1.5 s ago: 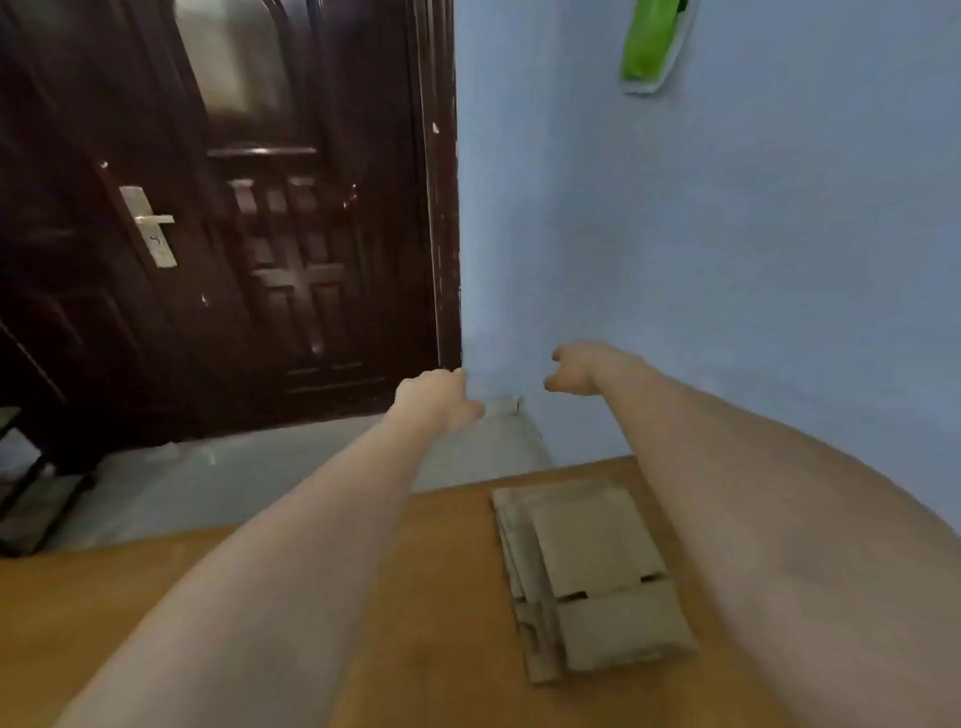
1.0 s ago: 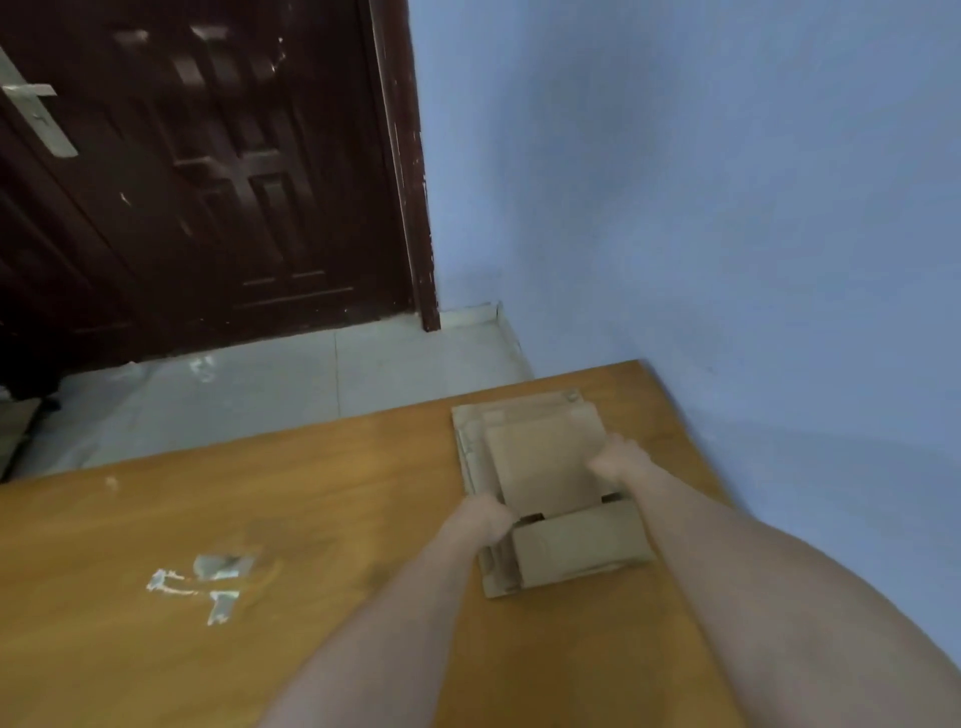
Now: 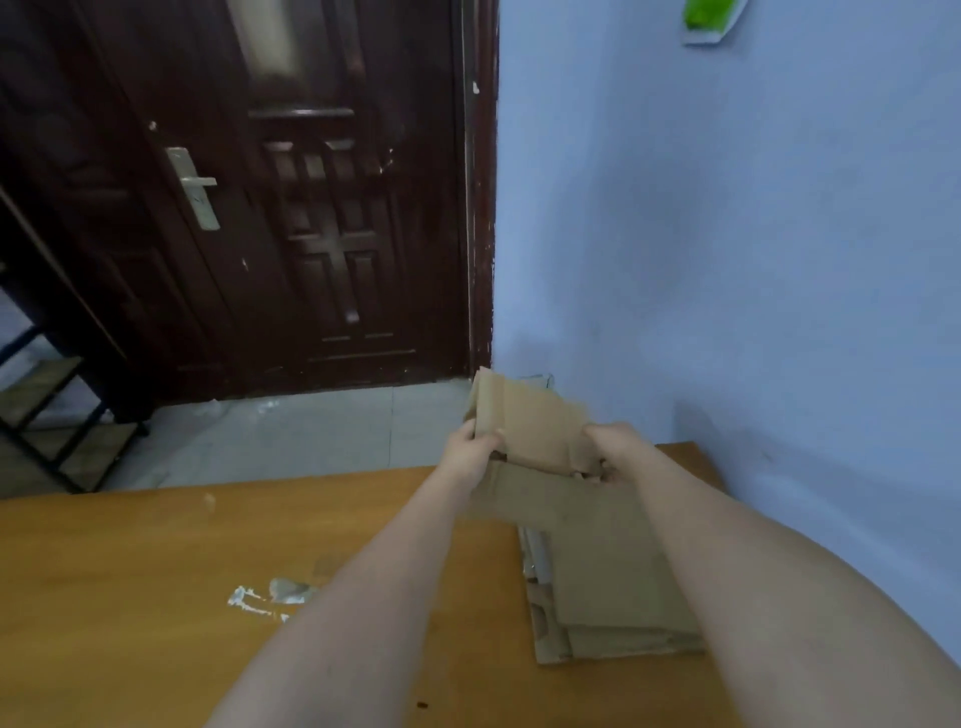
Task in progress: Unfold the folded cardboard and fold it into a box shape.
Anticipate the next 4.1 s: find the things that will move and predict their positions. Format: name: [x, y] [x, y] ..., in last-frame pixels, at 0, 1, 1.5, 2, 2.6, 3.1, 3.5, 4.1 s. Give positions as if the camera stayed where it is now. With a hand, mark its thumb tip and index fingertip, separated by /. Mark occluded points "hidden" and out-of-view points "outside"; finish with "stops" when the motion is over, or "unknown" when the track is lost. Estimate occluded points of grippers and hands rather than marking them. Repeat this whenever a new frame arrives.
small brown cardboard box: [533, 450] [313, 558] [333, 550] [343, 548] stops
left hand: [500, 428]/[502, 428] [319, 532]/[321, 537] [317, 549]/[304, 504] [320, 544]/[327, 525] [341, 557]/[340, 541] [344, 543]/[319, 520] [345, 544]/[340, 517] [336, 540]/[346, 516]
right hand: [584, 432]/[591, 442] [378, 522]/[377, 527] [410, 523]/[403, 544] [379, 522]/[407, 528] [371, 534]/[406, 542] [389, 503]/[408, 476] [388, 521]/[392, 504] [356, 552]/[365, 512]

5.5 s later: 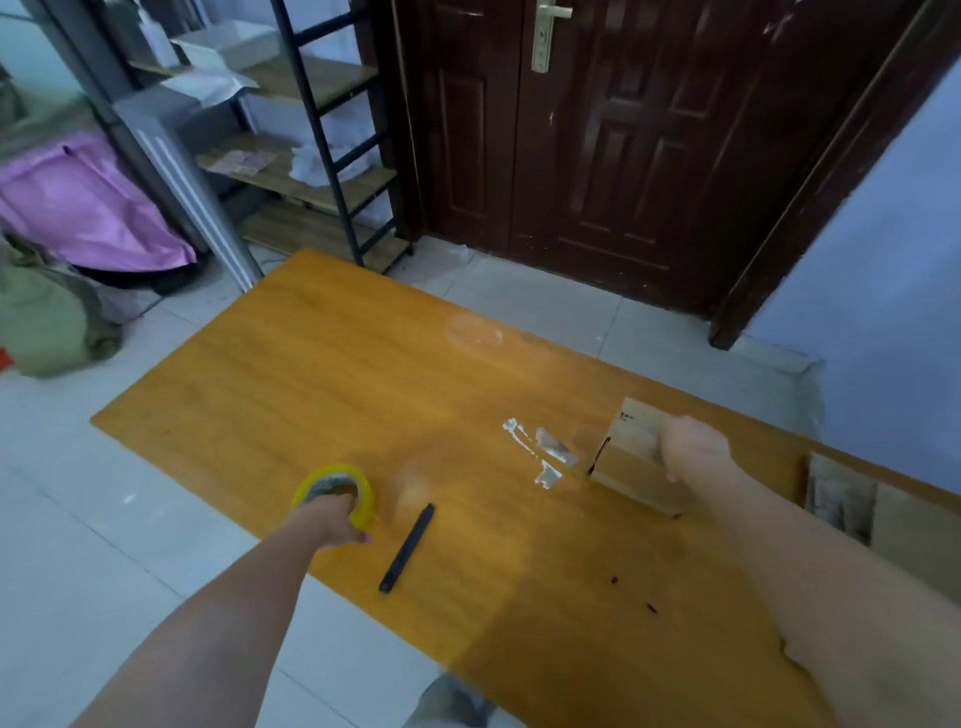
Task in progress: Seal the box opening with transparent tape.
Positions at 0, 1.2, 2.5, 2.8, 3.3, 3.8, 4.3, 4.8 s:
small brown cardboard box: [640, 455] [649, 457] [669, 454] stops
yellowish roll of clear tape: [335, 498] [620, 387] [738, 404] [739, 391] [737, 347] [829, 400] [861, 438] [824, 426]
left hand: [373, 536]/[346, 513] [577, 370]/[578, 371] [662, 401]/[659, 410] [661, 381]/[667, 402] [645, 382]/[662, 372] [647, 297]/[636, 282] [634, 343]/[620, 325] [595, 360]/[612, 363]
right hand: [683, 455]/[671, 452] [676, 467]/[663, 430] [734, 418]/[732, 426] [734, 407]/[736, 403] [729, 373]/[741, 343] [827, 419]/[832, 383] [888, 441]/[868, 404] [830, 426]/[824, 398]

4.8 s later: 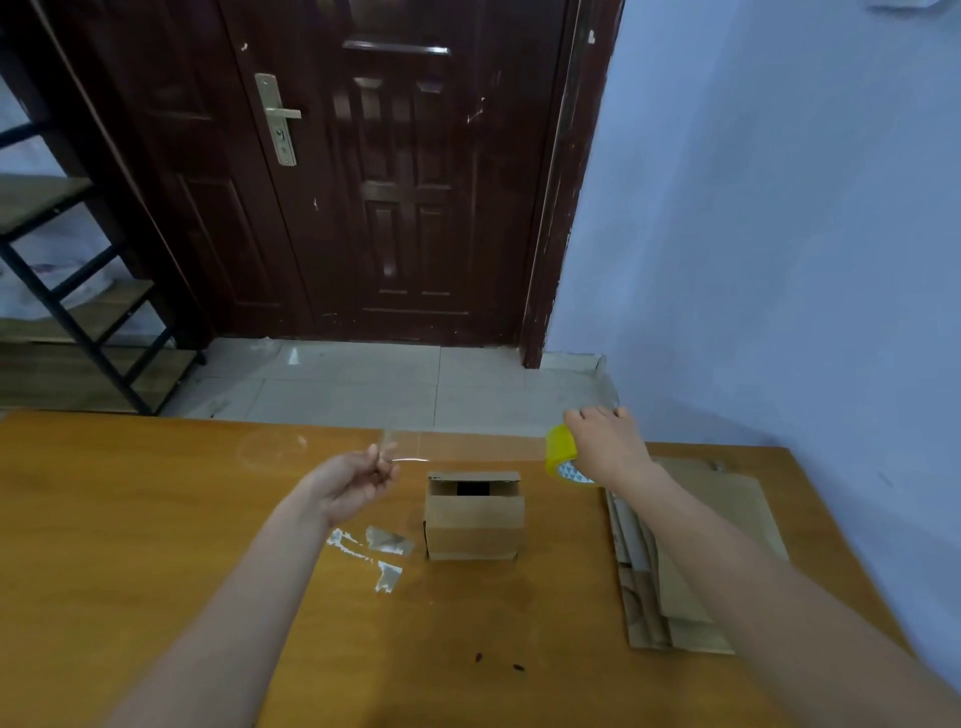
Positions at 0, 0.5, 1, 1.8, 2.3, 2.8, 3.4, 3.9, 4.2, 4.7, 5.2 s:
yellowish roll of clear tape: [569, 453] [559, 439] [595, 459] [573, 493] [565, 516] [548, 530] [543, 531] stops
left hand: [382, 453]/[398, 450] [402, 452]/[399, 455] [432, 466]/[432, 467] [414, 479]/[420, 479] [413, 478]/[423, 479] [410, 481]/[418, 482] [404, 499]/[403, 499] [418, 505]/[426, 515] [419, 520]/[417, 528] [493, 495]/[465, 454] [490, 520]/[493, 500]
right hand: [584, 442]/[573, 420] [573, 429]/[562, 407] [606, 443]/[597, 424] [584, 479]/[569, 457] [581, 503]/[565, 484] [574, 523]/[559, 501] [564, 533]/[554, 503] [557, 534]/[550, 501] [558, 524]/[544, 502] [559, 527]/[547, 503] [552, 546]/[559, 515]

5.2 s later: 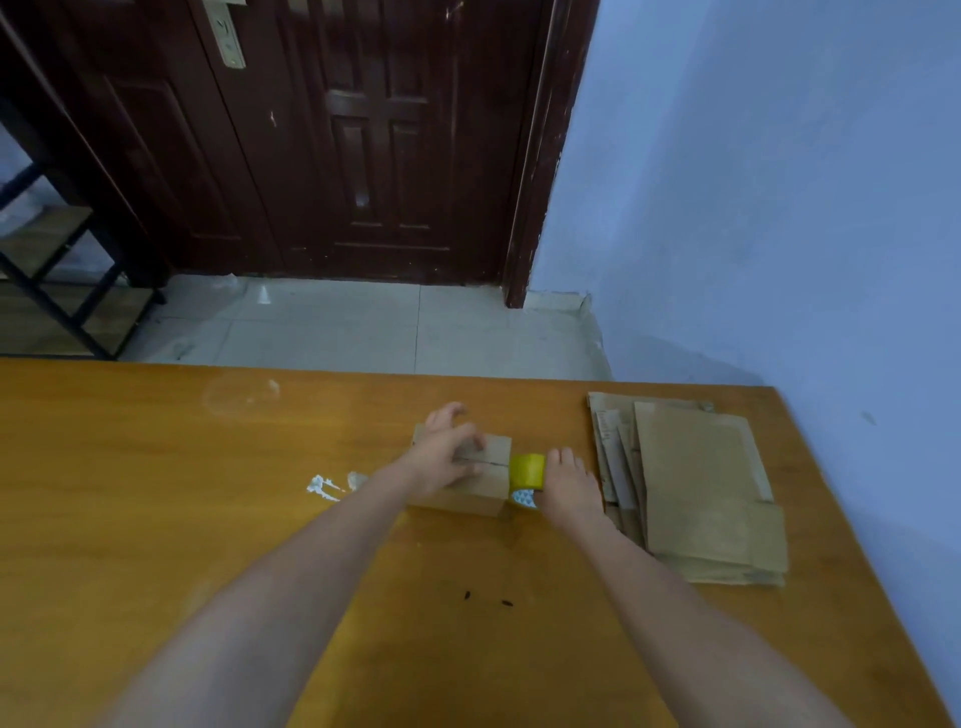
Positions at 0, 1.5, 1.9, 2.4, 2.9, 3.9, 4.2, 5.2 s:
black utility knife: hidden [383, 580] [509, 528] [547, 491] [539, 493] [423, 616] [418, 605] [432, 618]
left hand: [479, 465]/[481, 445] [420, 474]/[449, 443] [464, 480]/[458, 444] [495, 486]/[511, 438] stops
right hand: [542, 489]/[549, 458] [391, 602]/[388, 568] [501, 555]/[498, 560] [551, 493]/[556, 512] [547, 497]/[549, 509] [445, 642]/[438, 611] [434, 617]/[441, 601] [517, 468]/[512, 463]

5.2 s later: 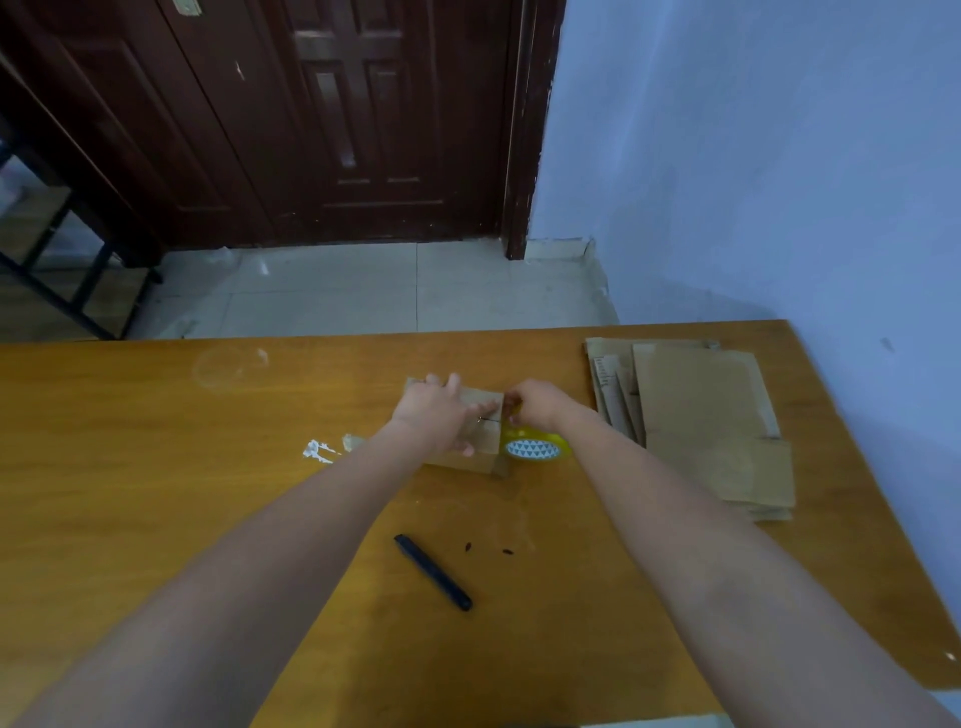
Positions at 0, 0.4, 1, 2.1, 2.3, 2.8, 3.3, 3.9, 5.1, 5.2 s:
small brown cardboard box: [458, 429] [448, 426] [438, 420] [438, 419] [439, 416] [438, 414] [435, 415] [434, 420] [445, 422] [454, 425]
yellowish roll of clear tape: [533, 438] [524, 439] [536, 439] [490, 528] [496, 527] [505, 532] [487, 543] stops
left hand: [479, 441]/[502, 386] [461, 440]/[487, 384] [482, 444]/[487, 413] [489, 433]/[490, 403] [489, 432]/[492, 400] [488, 427]/[495, 396] [487, 431]/[494, 399] [485, 436]/[494, 404] [428, 411]/[403, 402] [434, 417]/[415, 406]
right hand: [509, 420]/[504, 416] [504, 412]/[496, 417] [524, 414]/[525, 411] [462, 516]/[461, 523] [443, 516]/[443, 524] [493, 473]/[490, 479] [470, 626]/[449, 610] [456, 598]/[407, 558] [483, 402]/[490, 414] [490, 410]/[496, 422]

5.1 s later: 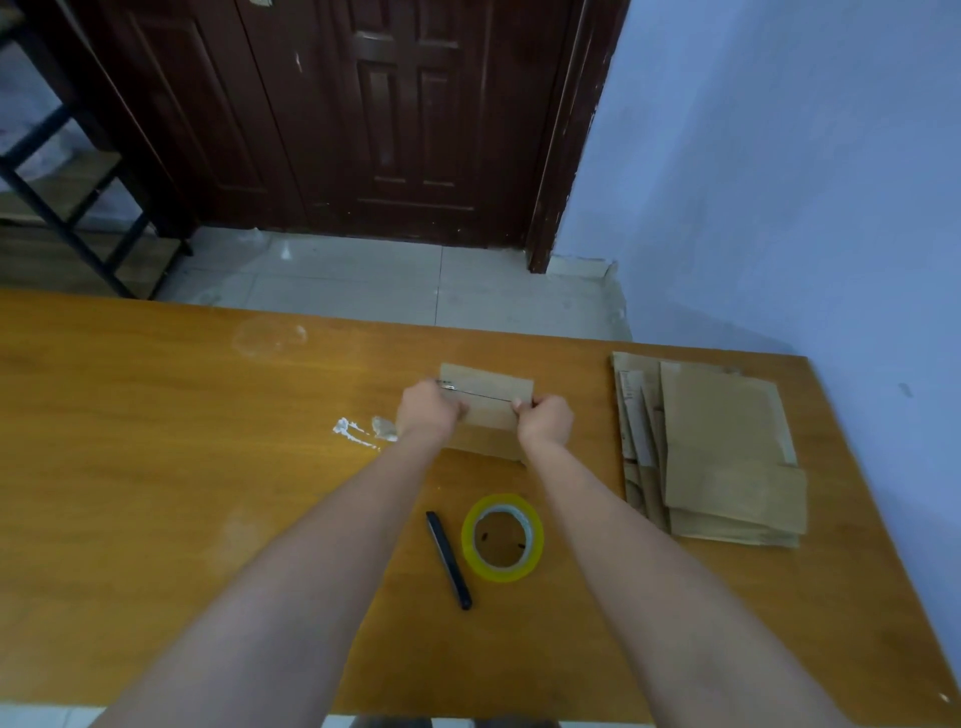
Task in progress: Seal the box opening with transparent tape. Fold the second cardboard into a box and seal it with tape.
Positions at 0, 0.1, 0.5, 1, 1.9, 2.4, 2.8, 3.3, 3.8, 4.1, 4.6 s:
small brown cardboard box: [483, 411] [491, 415] [490, 424] [477, 398] [452, 339] [405, 358] [334, 344] [300, 321] stops
left hand: [465, 400]/[440, 389] [470, 406]/[450, 395] [464, 426]/[445, 418] [453, 388]/[429, 392] [391, 345]/[401, 355] [337, 364]/[342, 363] [302, 360]/[281, 352] [273, 343]/[246, 332] [358, 378]/[348, 358] [478, 349]/[470, 319] [682, 410]/[679, 372]
right hand: [517, 398]/[522, 410] [523, 406]/[526, 419] [527, 422]/[539, 419] [518, 399]/[525, 397] [482, 354]/[494, 343] [417, 386]/[433, 366] [350, 379]/[373, 358] [312, 357]/[340, 335] [445, 378]/[455, 364] [561, 378]/[574, 356] [757, 439]/[766, 416]

